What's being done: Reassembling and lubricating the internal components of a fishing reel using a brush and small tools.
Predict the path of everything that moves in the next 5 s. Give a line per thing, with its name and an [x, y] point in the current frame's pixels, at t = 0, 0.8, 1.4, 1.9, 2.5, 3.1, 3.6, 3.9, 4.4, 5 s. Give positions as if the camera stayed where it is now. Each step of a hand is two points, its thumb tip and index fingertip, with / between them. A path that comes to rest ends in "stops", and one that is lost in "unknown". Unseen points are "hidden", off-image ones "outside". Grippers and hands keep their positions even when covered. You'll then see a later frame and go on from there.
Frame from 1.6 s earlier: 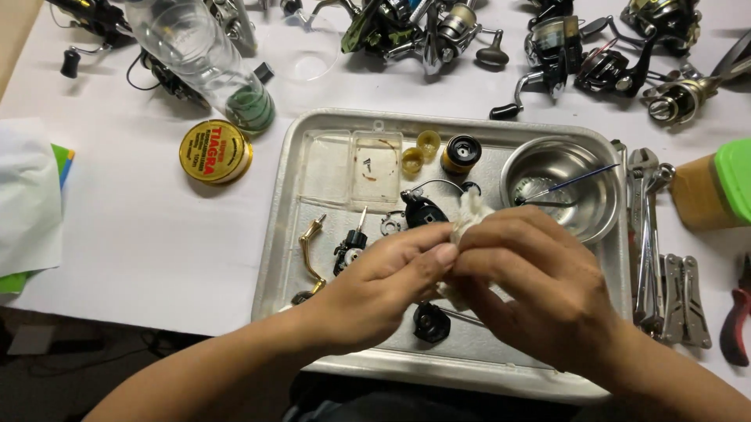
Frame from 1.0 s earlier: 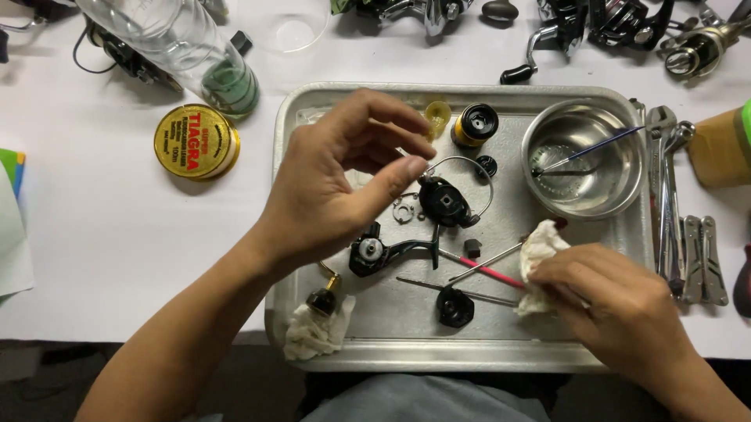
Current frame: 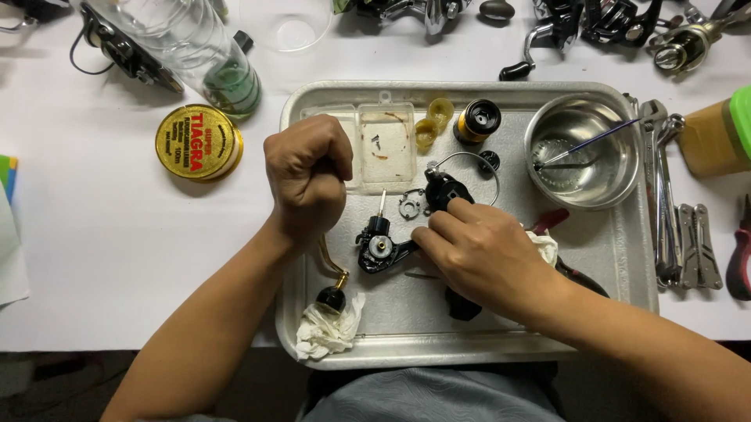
black reel body with shaft and gear: [383, 247] [388, 271] [382, 288] stops
black and gold spool: [478, 121] [478, 121] [478, 121] [478, 121] [475, 123] [569, 173] [540, 285] [536, 279] [531, 278] [592, 157]
left hand: [332, 179]/[342, 183] [333, 171]/[352, 175] [337, 172]/[360, 176] [339, 173]/[363, 176] [343, 167]/[365, 174] [347, 167]/[371, 175] [339, 169]/[362, 170] [332, 169]/[357, 171] [339, 173]/[362, 175] [342, 169]/[365, 172]
right hand: [417, 237]/[436, 246] [426, 246]/[435, 254] [411, 269]/[415, 263] [487, 191]/[483, 179] [481, 153]/[460, 109] [565, 199]/[606, 169] [506, 293]/[528, 253] [515, 284]/[530, 251] [496, 286]/[523, 253] [584, 201]/[598, 131]

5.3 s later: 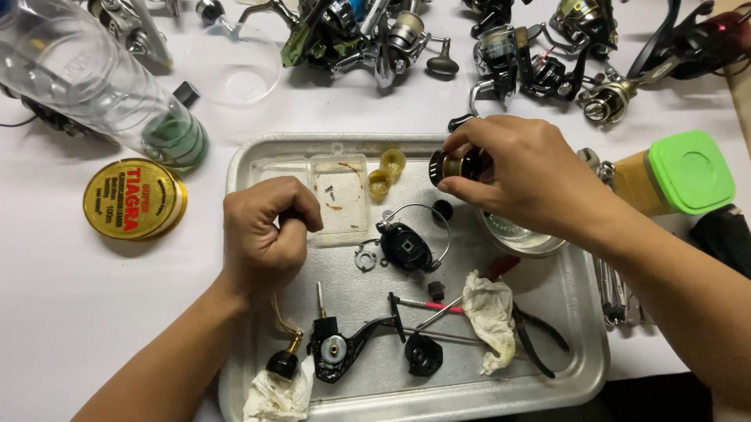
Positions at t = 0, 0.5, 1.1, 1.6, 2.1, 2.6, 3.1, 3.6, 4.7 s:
small round black drag knob: [441, 210] [441, 210] [438, 211] [496, 257] [470, 313] [473, 298] [442, 269] stops
black rotor with wire bail: [406, 247] [406, 247] [406, 247] [406, 247] [406, 247] [406, 247] [406, 247] [406, 247] [474, 219]
left hand: [289, 228]/[314, 233] [291, 229]/[317, 234] [291, 228]/[315, 230] [290, 226]/[316, 229] [286, 223]/[312, 226] [288, 221]/[313, 226] [290, 223]/[315, 228] [292, 222]/[317, 229] [411, 239]/[423, 230]
right hand: [445, 189]/[449, 153] [426, 185]/[434, 148] [458, 198]/[455, 210] [490, 280]/[492, 242] [472, 337]/[484, 304] [469, 320]/[480, 292] [457, 281]/[463, 285] [459, 249]/[446, 245] [508, 190]/[505, 201]

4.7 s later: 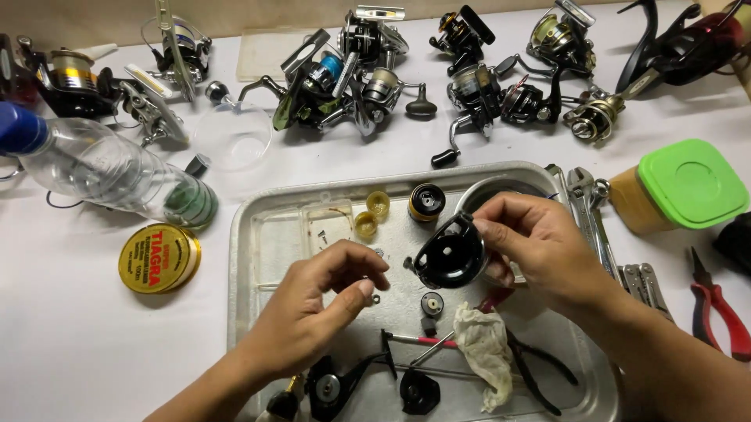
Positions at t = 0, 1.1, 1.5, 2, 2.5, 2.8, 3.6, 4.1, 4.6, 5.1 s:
black rotor with wire bail: [449, 254] [417, 266] [418, 266] [418, 259] stops
thin blue-handled brush: hidden [515, 220] [501, 224] [514, 217] [540, 202] [528, 196] [530, 201] [529, 200] [541, 201] [555, 197]
left hand: [371, 284]/[387, 273] [414, 284]/[402, 244] [420, 284]/[402, 246] [424, 277]/[403, 240] [409, 271]/[400, 237] [410, 270]/[401, 237] [412, 270]/[399, 238] [408, 272]/[400, 239] [415, 272]/[400, 239] [414, 273]/[400, 238]
right hand: [475, 226]/[475, 236] [531, 218]/[534, 186] [516, 225]/[510, 196] [524, 229]/[529, 210] [530, 207]/[541, 199] [521, 205]/[525, 193] [534, 215]/[517, 197] [522, 208]/[525, 196] [517, 207]/[540, 200] [532, 201]/[554, 198]

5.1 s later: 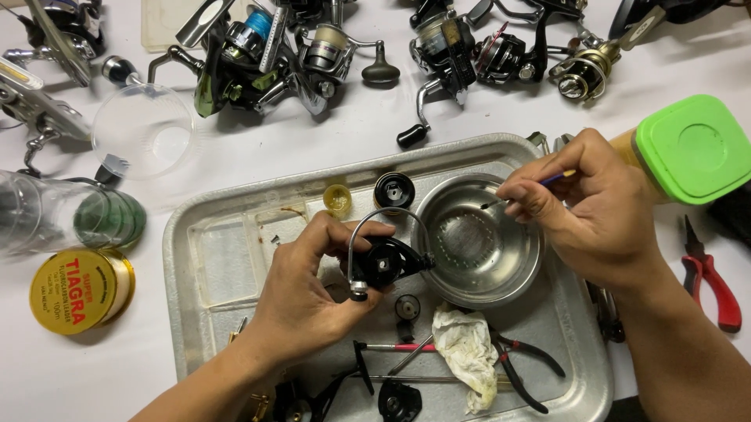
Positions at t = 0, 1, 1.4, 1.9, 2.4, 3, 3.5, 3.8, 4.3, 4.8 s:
black rotor with wire bail: [384, 261] [384, 262] [384, 263] [385, 262] [391, 275] [398, 293] [400, 295] [402, 298] stops
thin blue-handled brush: [540, 184] [518, 183] [517, 187] [511, 186] [532, 281] [459, 328] [471, 313] [473, 304] [481, 300] [481, 300]
left hand: [381, 286]/[359, 250] [386, 288]/[360, 251] [382, 288]/[360, 251] [382, 288]/[360, 251] [397, 306]/[368, 265] [399, 321]/[369, 280] [394, 324]/[374, 281] [401, 330]/[373, 282] [403, 331]/[377, 283] [404, 334]/[378, 286]
right hand: [513, 189]/[539, 185] [491, 196]/[514, 181] [493, 199]/[503, 183] [518, 205]/[498, 186] [512, 308]/[537, 282] [438, 345]/[458, 327] [450, 319]/[470, 311] [452, 308]/[470, 296] [455, 301]/[477, 295] [455, 298]/[476, 295]

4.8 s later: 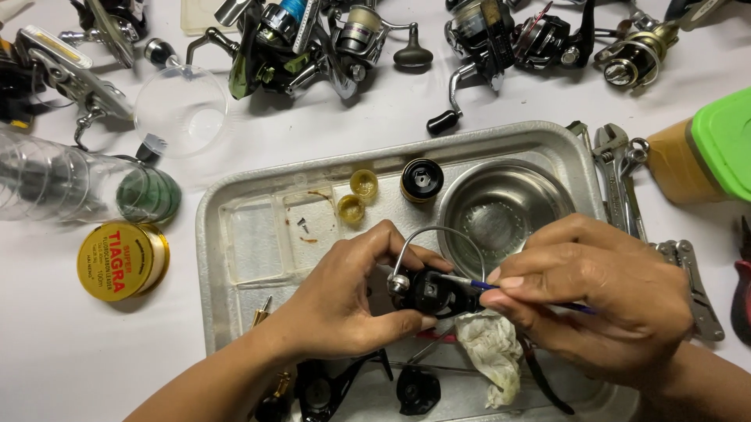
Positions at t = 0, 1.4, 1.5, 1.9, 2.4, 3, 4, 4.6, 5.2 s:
stained crumpled white tissue: [489, 351] [489, 351] [489, 351] [489, 351] [489, 351] [489, 351] [489, 351] [489, 351] [478, 388]
black rotor with wire bail: [431, 290] [433, 293] [432, 291] [432, 291] [432, 291] [433, 293] [434, 291] [420, 271] [414, 273]
thin blue-handled brush: [514, 292] [502, 318] [503, 301] [499, 301] [499, 288] [481, 292] [564, 191] [543, 248] [494, 259]
left hand: [430, 323]/[405, 273] [432, 322]/[431, 271] [428, 320]/[431, 268] [431, 321]/[430, 267] [429, 321]/[431, 268] [431, 322]/[433, 270] [424, 317]/[431, 267] [419, 296]/[409, 251] [419, 302]/[409, 253]
right hand: [486, 289]/[509, 286] [477, 326]/[496, 313] [478, 302]/[499, 293] [475, 304]/[497, 294] [484, 287]/[505, 287] [471, 312]/[491, 293] [557, 187]/[592, 169] [532, 268]/[542, 264] [492, 382]/[501, 370]

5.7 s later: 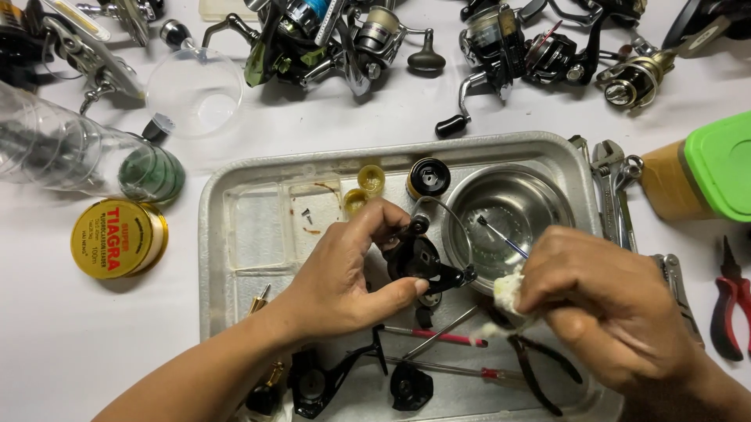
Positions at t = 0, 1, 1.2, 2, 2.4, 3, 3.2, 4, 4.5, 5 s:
stained crumpled white tissue: [508, 298] [556, 259] [539, 270] [481, 263] [460, 306] [464, 323] [470, 342] [477, 283] [455, 303] [459, 279]
black rotor with wire bail: [418, 260] [421, 266] [420, 268] [426, 283] [434, 299] [439, 319] [442, 321] [436, 295] [436, 285] [440, 291]
left hand: [424, 282]/[412, 240] [426, 288]/[413, 245] [428, 290]/[415, 246] [430, 307]/[422, 261] [438, 324]/[433, 279] [443, 350]/[439, 299] [443, 351]/[439, 306] [442, 322]/[432, 282] [450, 324]/[421, 277] [451, 332]/[428, 276]
right hand: [551, 302]/[526, 316] [576, 281]/[564, 244] [542, 235]/[507, 228] [476, 274]/[459, 253] [468, 309]/[471, 315] [461, 327]/[490, 333] [491, 339]/[493, 344] [475, 296]/[501, 289] [466, 310]/[455, 299] [459, 278]/[467, 277]

